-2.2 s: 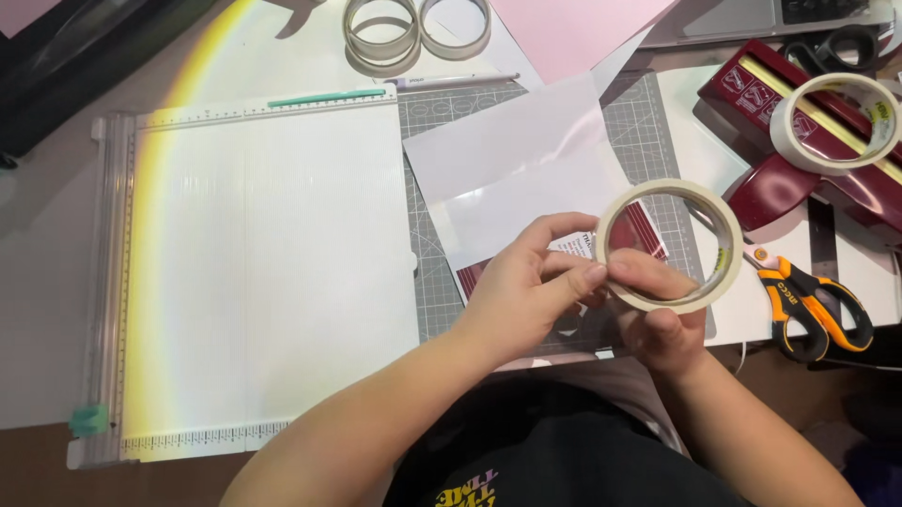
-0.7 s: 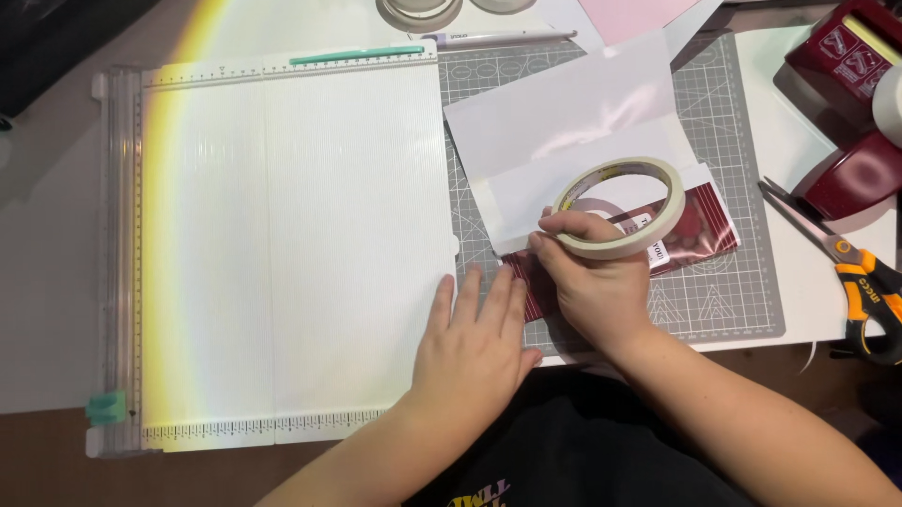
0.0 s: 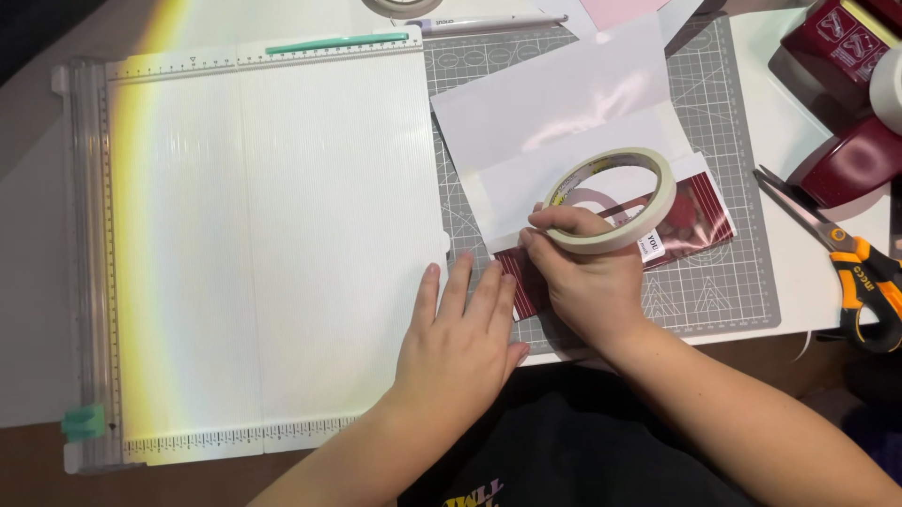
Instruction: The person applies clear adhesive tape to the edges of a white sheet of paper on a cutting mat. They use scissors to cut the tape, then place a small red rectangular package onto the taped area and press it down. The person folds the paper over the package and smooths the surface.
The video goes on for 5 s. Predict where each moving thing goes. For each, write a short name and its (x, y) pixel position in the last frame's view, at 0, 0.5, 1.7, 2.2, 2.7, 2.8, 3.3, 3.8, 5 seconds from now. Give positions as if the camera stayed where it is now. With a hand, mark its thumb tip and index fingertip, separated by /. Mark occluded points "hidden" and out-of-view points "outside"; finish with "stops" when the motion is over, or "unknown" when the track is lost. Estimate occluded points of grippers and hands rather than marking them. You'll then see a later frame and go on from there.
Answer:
roll of white adhesive tape: (609, 200) (605, 202) (595, 210) (592, 210) (585, 209) (585, 210) (579, 208) (581, 210) (707, 152)
left hand: (522, 344)/(508, 275) (520, 351)/(507, 276) (519, 349)/(504, 288) (520, 351)/(504, 286) (542, 315)/(510, 247) (544, 313)/(503, 256) (527, 310)/(482, 255) (541, 295)/(526, 245) (555, 275)/(531, 235)
right hand: (531, 233)/(537, 222) (529, 235)/(531, 223) (531, 227)/(532, 220) (531, 228)/(532, 219) (532, 232)/(533, 215) (531, 232)/(533, 214) (530, 231)/(528, 214) (531, 232)/(532, 216) (627, 193)/(634, 176)

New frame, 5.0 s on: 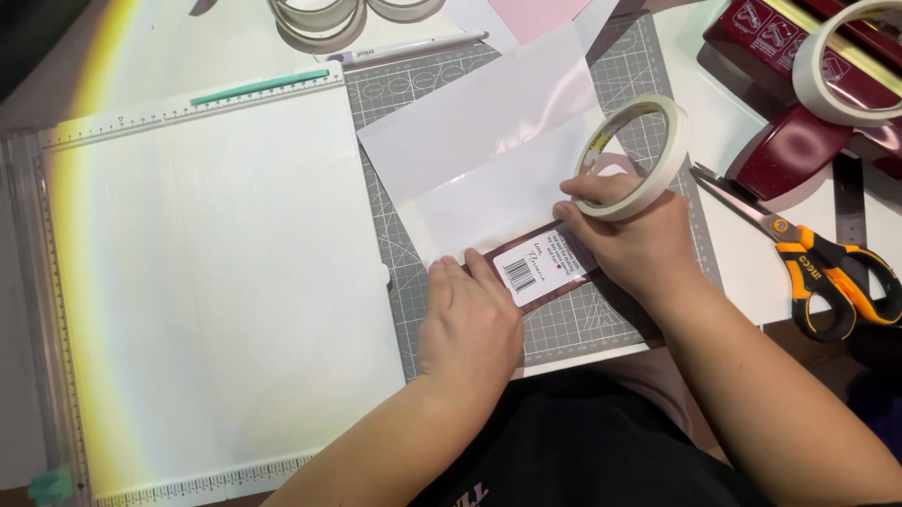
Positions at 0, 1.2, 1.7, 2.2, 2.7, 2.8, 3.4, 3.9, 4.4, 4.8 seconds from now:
roll of white adhesive tape: (631, 158) (632, 159) (626, 162) (619, 162) (607, 163) (607, 164) (608, 161) (648, 151) (721, 126) (732, 131)
left hand: (498, 293)/(471, 256) (515, 289)/(471, 254) (514, 290)/(471, 256) (517, 287)/(470, 251) (567, 302)/(521, 230) (554, 307)/(510, 236) (502, 320)/(442, 256) (620, 302)/(567, 212) stops
right hand: (561, 204)/(565, 187) (562, 205)/(569, 183) (561, 203)/(567, 180) (562, 202)/(564, 178) (569, 202)/(566, 179) (570, 202)/(567, 179) (563, 209)/(568, 185) (592, 194)/(578, 167) (629, 163)/(639, 142) (632, 168)/(649, 141)

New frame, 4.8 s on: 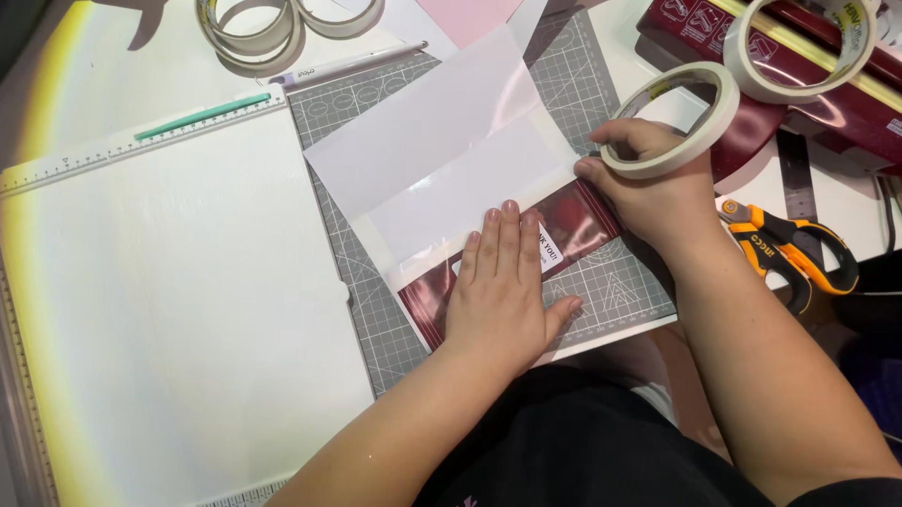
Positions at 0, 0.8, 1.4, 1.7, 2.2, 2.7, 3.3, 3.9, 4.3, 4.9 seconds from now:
roll of white adhesive tape: (669, 120) (655, 112) (648, 115) (629, 126) (539, 166) (537, 163) (533, 167) (521, 174) (506, 175) (490, 193)
orange and black scissors: (754, 235) (754, 235) (754, 235) (754, 235) (754, 235) (741, 237) (678, 304) (665, 275) stops
left hand: (582, 301)/(527, 216) (632, 242)/(574, 162) (481, 305)/(433, 246) (438, 319)/(388, 267) (438, 304)/(391, 276) (553, 200)/(563, 184) (547, 201)/(565, 192) (542, 211)/(561, 193) (536, 209)/(556, 183) (533, 211)/(562, 184)
right hand: (581, 163)/(596, 135) (583, 161)/(589, 131) (583, 166)/(590, 136) (595, 170)/(588, 174) (733, 222)/(722, 168) (786, 303)/(788, 225) (743, 338)/(648, 327) (717, 299)/(640, 301) (708, 299)/(639, 301) (707, 300)/(643, 309)

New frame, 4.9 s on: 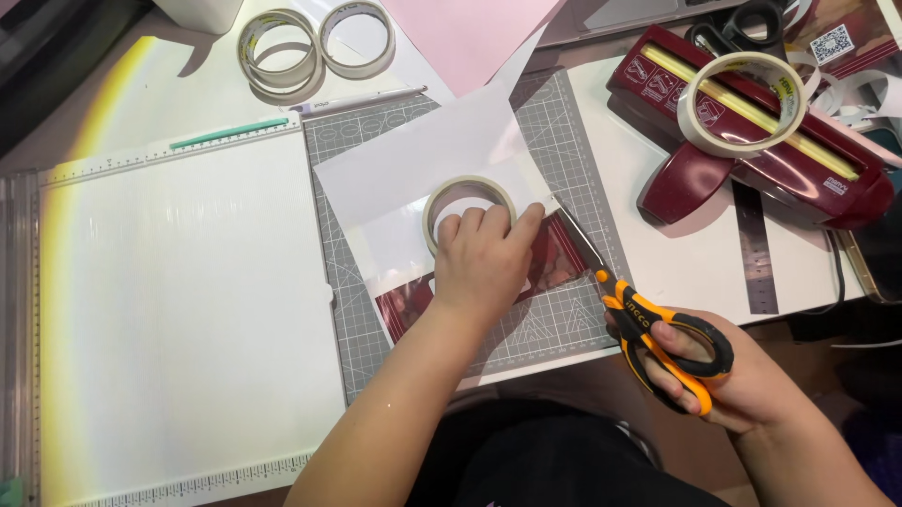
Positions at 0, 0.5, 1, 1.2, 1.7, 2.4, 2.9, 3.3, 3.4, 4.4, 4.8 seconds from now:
roll of white adhesive tape: (469, 215) (461, 225) (450, 208) (432, 173) (327, 43) (316, 63) stops
orange and black scissors: (624, 303) (686, 275) (676, 260) (670, 258) (690, 268) stops
left hand: (507, 234)/(532, 212) (529, 245)/(554, 208) (506, 231)/(547, 172) (459, 169)/(480, 111) (349, 24)/outside (435, 328)/(424, 285) (422, 336)/(415, 299) (460, 324)/(433, 264) (487, 313)/(459, 252) (383, 334)/(366, 292) (399, 308)/(372, 284)
right hand: (652, 321)/(601, 331) (708, 329)/(699, 266) (706, 319)/(685, 252) (669, 295)/(669, 240) (510, 284)/(511, 246) (458, 310)/(446, 266) (533, 274)/(525, 231) (550, 258)/(557, 212) stops

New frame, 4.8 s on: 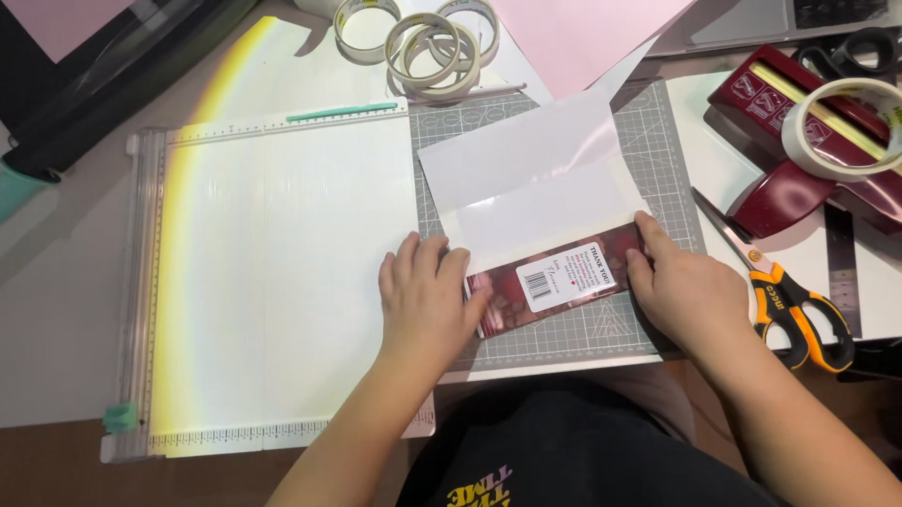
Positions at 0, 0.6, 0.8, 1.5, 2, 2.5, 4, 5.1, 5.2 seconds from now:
white paper wrapper with red printed flap: (538, 211) (554, 239) (564, 252) (554, 240) (537, 238) (546, 234) (558, 228) stops
left hand: (487, 287)/(463, 262) (563, 366)/(557, 354) (534, 271)/(523, 238) (409, 257)/(396, 229) (419, 293)/(425, 272) (504, 355)/(524, 348) (535, 348)/(541, 337) (475, 342)/(439, 281) (474, 342)/(441, 282)
right hand: (633, 256)/(644, 217) (601, 314)/(575, 264) (620, 341)/(596, 325) (712, 286)/(690, 274) (525, 359)/(532, 318) (541, 354)/(541, 338) (556, 346)/(555, 351) (531, 345)/(536, 334) (528, 344)/(540, 347)

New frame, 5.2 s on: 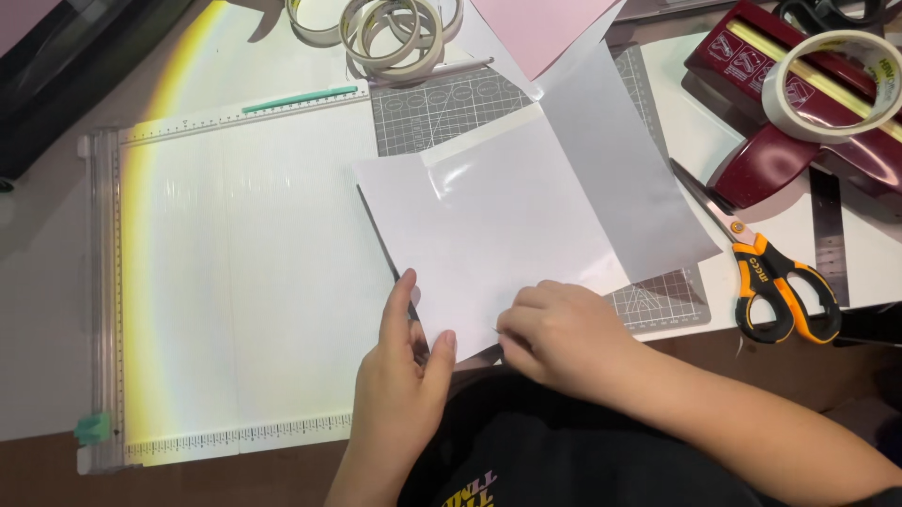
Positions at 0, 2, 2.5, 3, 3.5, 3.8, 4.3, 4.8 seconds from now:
white paper wrapper with red printed flap: (527, 210) (513, 212) (512, 223) (544, 251) (548, 186) (536, 204) stops
left hand: (445, 337)/(410, 275) (405, 316)/(377, 268) (379, 316)/(357, 268) (393, 176)/(414, 146) (439, 127)/(436, 93) (464, 302)/(450, 265) (527, 351)/(454, 274) (524, 353)/(455, 274)
right hand: (505, 334)/(517, 337) (822, 134)/(858, 84) (665, 257)/(644, 242) (604, 373)/(585, 357) (509, 243)/(507, 242) (479, 232)/(480, 234) (480, 241)/(450, 224) (480, 245)/(446, 221)

